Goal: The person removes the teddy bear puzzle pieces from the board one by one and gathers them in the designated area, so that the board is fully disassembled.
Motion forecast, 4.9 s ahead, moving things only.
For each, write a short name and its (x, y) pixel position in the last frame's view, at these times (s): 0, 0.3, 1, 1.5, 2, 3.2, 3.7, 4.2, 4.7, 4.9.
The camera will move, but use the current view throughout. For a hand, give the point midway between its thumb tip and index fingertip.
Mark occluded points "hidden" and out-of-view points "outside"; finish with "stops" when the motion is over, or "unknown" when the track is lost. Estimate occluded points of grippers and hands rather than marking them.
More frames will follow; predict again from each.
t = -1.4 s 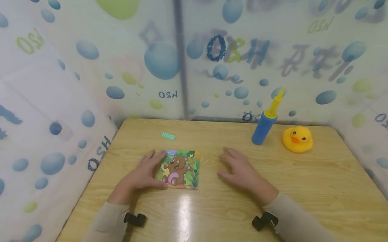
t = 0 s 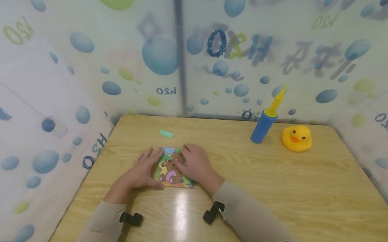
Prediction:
blue and green corner puzzle piece: (168, 153) (168, 153) (168, 153) (168, 152) (168, 153) (167, 152) (172, 153) (190, 154) (213, 153) (216, 152)
right hand: (174, 158) (170, 156) (163, 157) (163, 158) (163, 157) (165, 157) (174, 158) (188, 159) (210, 156) (214, 155)

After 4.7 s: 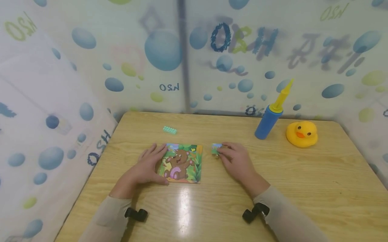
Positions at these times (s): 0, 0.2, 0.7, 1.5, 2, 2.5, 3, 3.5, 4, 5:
right hand: (214, 152) (218, 152) (219, 151) (218, 149) (218, 145) (192, 148) (181, 151) (179, 154) stops

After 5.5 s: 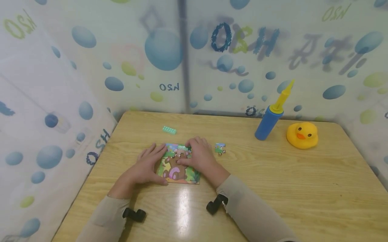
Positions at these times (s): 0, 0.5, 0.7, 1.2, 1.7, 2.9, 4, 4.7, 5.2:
brown and green bear-head puzzle piece: (182, 151) (182, 151) (181, 152) (181, 153) (185, 152) (235, 149) (238, 150) stops
right hand: (179, 154) (177, 155) (179, 152) (180, 153) (185, 155) (236, 151) (240, 152) (240, 151) (229, 151)

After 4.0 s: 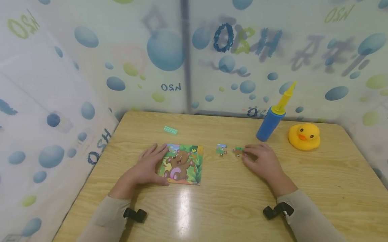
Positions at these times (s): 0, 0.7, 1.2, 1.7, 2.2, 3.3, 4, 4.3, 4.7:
right hand: (241, 153) (242, 152) (231, 152) (205, 156) (193, 153) (191, 155) (190, 153) stops

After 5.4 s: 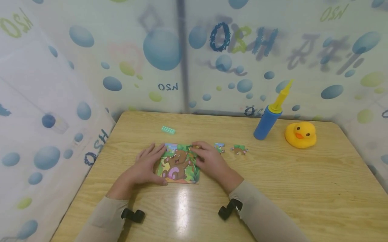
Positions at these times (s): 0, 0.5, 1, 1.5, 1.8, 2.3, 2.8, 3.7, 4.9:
green puzzle piece with yellow flower: (190, 151) (191, 151) (213, 154) (236, 153) (252, 153) (263, 152) (264, 151) (263, 152) hidden
right hand: (190, 153) (191, 156) (213, 155) (236, 154) (252, 153) (263, 152) (263, 153) (263, 153) (251, 149)

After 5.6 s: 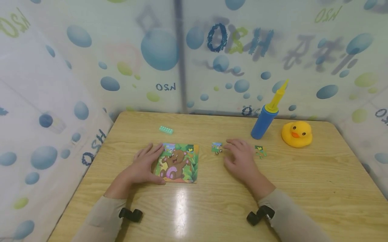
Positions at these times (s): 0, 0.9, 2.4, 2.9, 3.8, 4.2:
right hand: (221, 152) (182, 162) (164, 164) stops

